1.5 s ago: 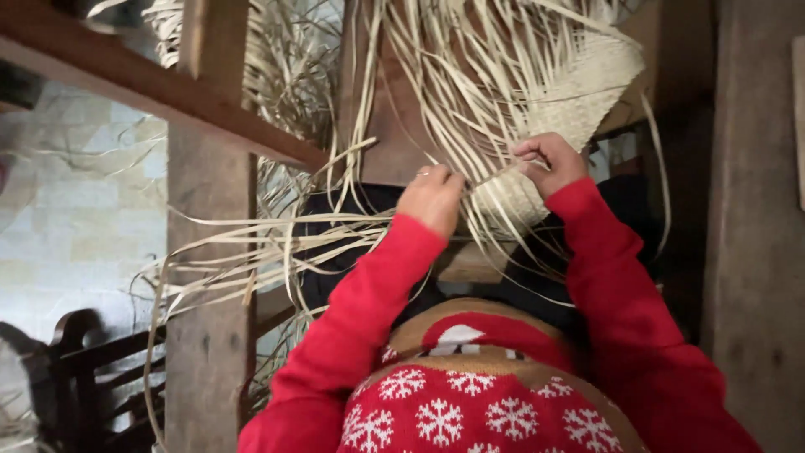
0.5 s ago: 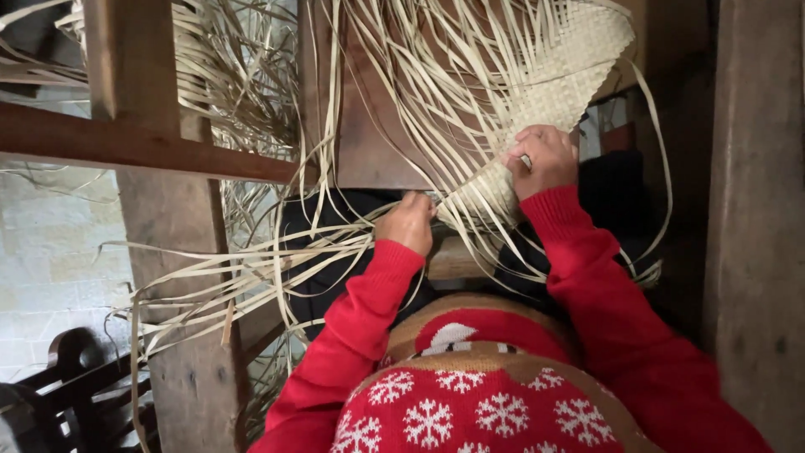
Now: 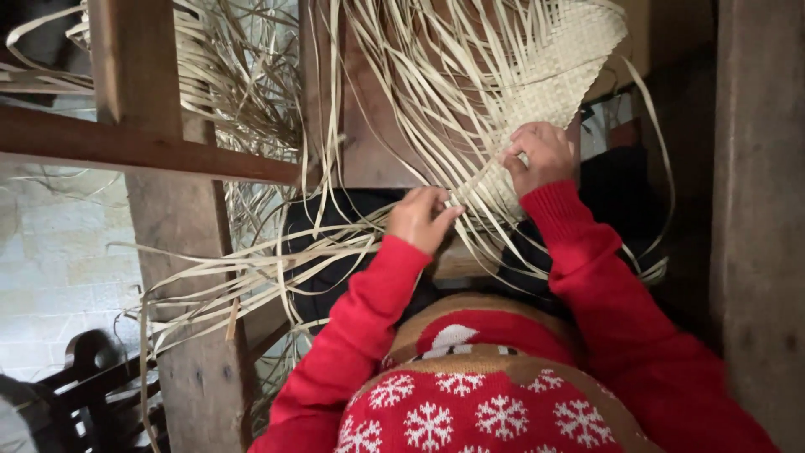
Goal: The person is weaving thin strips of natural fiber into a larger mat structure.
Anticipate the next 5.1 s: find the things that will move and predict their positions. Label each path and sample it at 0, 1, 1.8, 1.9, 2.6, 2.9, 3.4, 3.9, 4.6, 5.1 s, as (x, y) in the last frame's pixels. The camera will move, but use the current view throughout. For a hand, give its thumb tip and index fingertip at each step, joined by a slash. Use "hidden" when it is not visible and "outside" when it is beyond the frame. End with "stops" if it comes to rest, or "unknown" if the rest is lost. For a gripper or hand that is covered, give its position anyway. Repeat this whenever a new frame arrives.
left hand: (459, 212)/(442, 203) (480, 182)/(478, 183) (441, 211)/(433, 206) (439, 213)/(432, 206) (430, 218)/(428, 218) (413, 229)/(416, 225) (429, 224)/(427, 219) (424, 227)/(419, 215) (415, 220)/(418, 218) (432, 212)/(426, 210)
right hand: (503, 159)/(510, 160) (507, 160)/(495, 156) (506, 159)/(508, 155) (506, 159)/(508, 155) (504, 155)/(510, 152) (517, 148)/(517, 151) (512, 144)/(517, 148) stops

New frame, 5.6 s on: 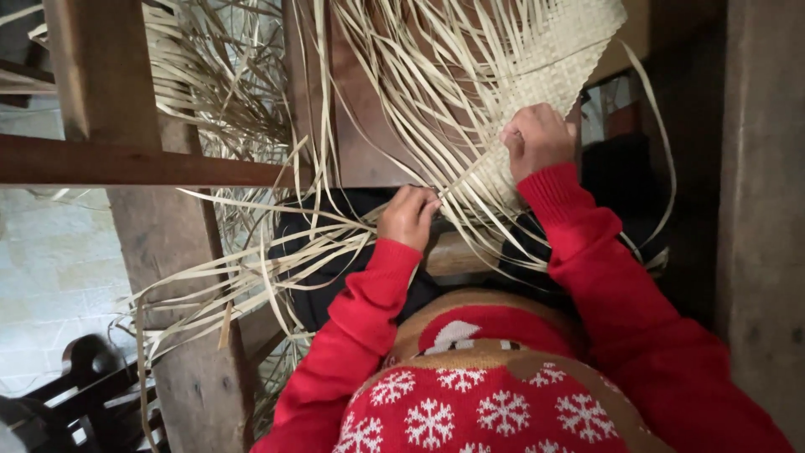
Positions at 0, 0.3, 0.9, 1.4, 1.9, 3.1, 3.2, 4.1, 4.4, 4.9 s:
left hand: (442, 206)/(434, 202) (436, 207)/(429, 208) (432, 208)/(431, 207) (423, 210)/(417, 210) (436, 206)/(431, 201) (442, 219)/(441, 218) stops
right hand: (507, 134)/(512, 136) (507, 136)/(512, 138) (505, 133)/(510, 139) (504, 134)/(507, 140) (501, 133)/(508, 138) (474, 180)/(478, 175) (473, 179)/(480, 175) (453, 181)/(456, 175) (480, 153)/(479, 147) (472, 185)/(466, 168)

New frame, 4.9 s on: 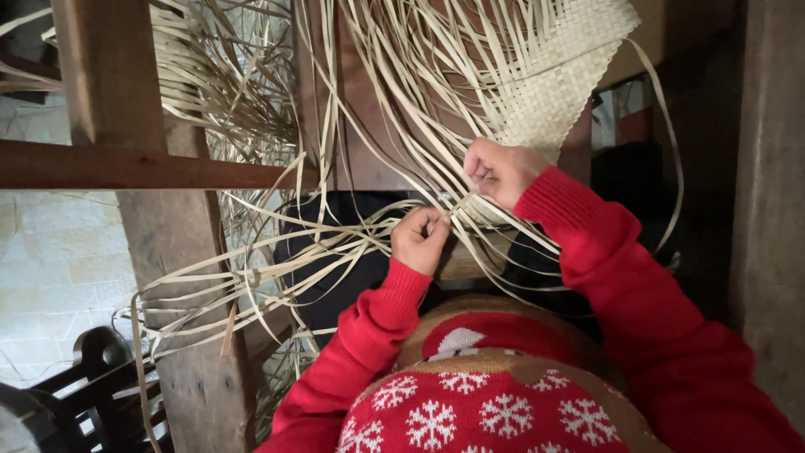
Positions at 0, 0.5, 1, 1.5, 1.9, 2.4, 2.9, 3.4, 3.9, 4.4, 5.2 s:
left hand: (446, 222)/(446, 228) (448, 222)/(446, 229) (476, 211)/(446, 201) (483, 198)/(471, 191) (474, 199)/(464, 183) (469, 198)/(473, 194) (459, 195)/(467, 191) (478, 193)/(465, 189) (477, 192)/(469, 193) (477, 194)/(471, 197) (483, 202)/(472, 204)
right hand: (480, 191)/(474, 174) (479, 203)/(466, 172) (480, 199)/(474, 174) (484, 195)/(478, 170) (484, 198)/(475, 170) (482, 199)/(474, 174) (477, 182)/(479, 180) (472, 176)/(474, 176) (500, 166)/(502, 158) (504, 209)/(531, 202) (507, 181)/(506, 192)

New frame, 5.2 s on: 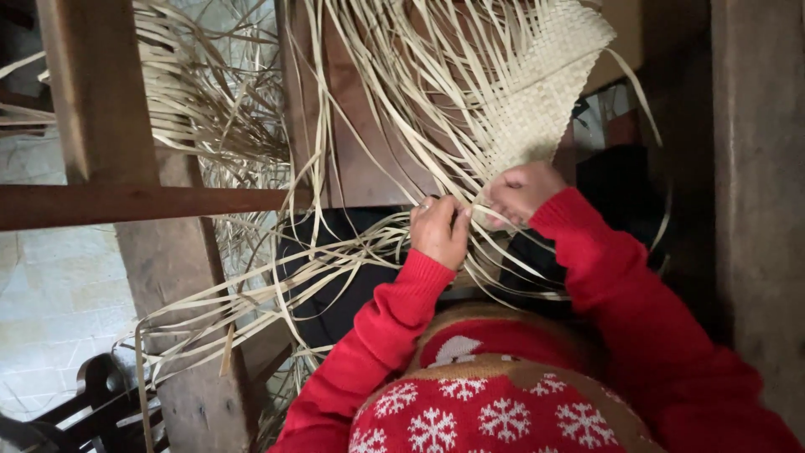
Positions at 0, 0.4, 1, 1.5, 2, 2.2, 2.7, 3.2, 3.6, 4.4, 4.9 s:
right hand: (494, 190)/(494, 201) (483, 206)/(485, 216) (454, 184)/(463, 185) (481, 228)/(488, 226) (483, 218)/(493, 209) (478, 220)/(486, 217) (479, 190)/(491, 182) (454, 188)/(473, 180) (497, 231)/(491, 221) (488, 210)/(514, 207) (474, 192)/(490, 191)

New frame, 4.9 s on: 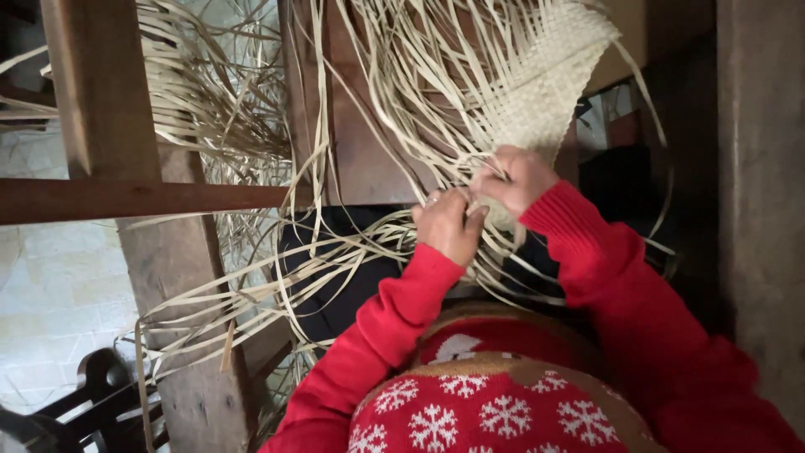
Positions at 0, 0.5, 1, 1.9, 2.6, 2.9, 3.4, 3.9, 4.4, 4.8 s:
left hand: (483, 213)/(472, 207) (480, 208)/(471, 216) (475, 204)/(473, 198) (483, 198)/(476, 193) (481, 198)/(470, 203) (472, 187)/(465, 191) (475, 184)/(466, 174) (459, 147)/(456, 147) (321, 59)/(304, 51) (463, 200)/(461, 187)
right hand: (474, 192)/(490, 191) (469, 185)/(479, 173) (499, 236)/(505, 231) (488, 199)/(492, 194) (462, 170)/(474, 158) (500, 196)/(504, 198) (585, 105)/(662, 46) (526, 250)/(523, 209) (531, 234)/(542, 221) (503, 190)/(500, 176)

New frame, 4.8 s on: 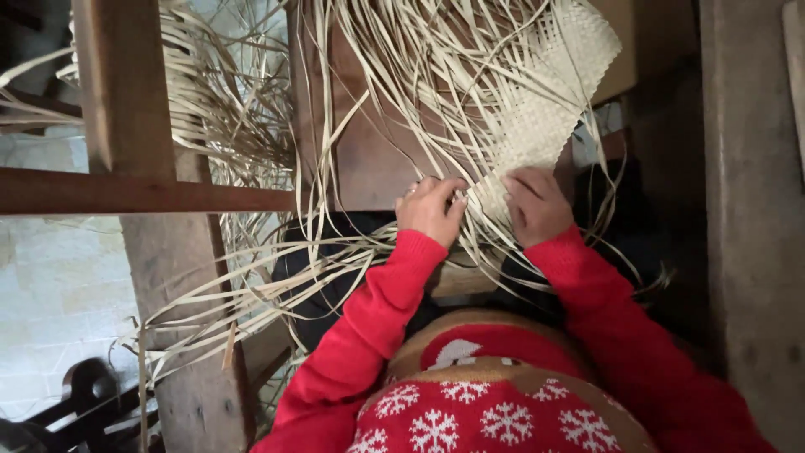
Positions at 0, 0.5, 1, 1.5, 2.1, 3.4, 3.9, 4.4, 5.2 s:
partly woven straw mat with loose fiber strips: (536, 118) (533, 117) (540, 114) (535, 108) (534, 102) (538, 101) (542, 102) (549, 95) (536, 99)
left hand: (464, 203)/(462, 189) (453, 215)/(452, 214) (415, 247)/(417, 244) (472, 227)/(486, 210) (469, 193)/(483, 172) (483, 152)/(484, 147) (270, 64)/(276, 63) (16, 386)/(11, 388) (484, 166)/(482, 165)
right hand: (504, 193)/(502, 179) (489, 203)/(486, 179) (491, 200)/(490, 178) (492, 162)/(491, 162) (490, 167)/(496, 171) (488, 163)/(491, 168) (488, 164)/(489, 169) (487, 167)/(489, 165) (500, 160)/(502, 153)

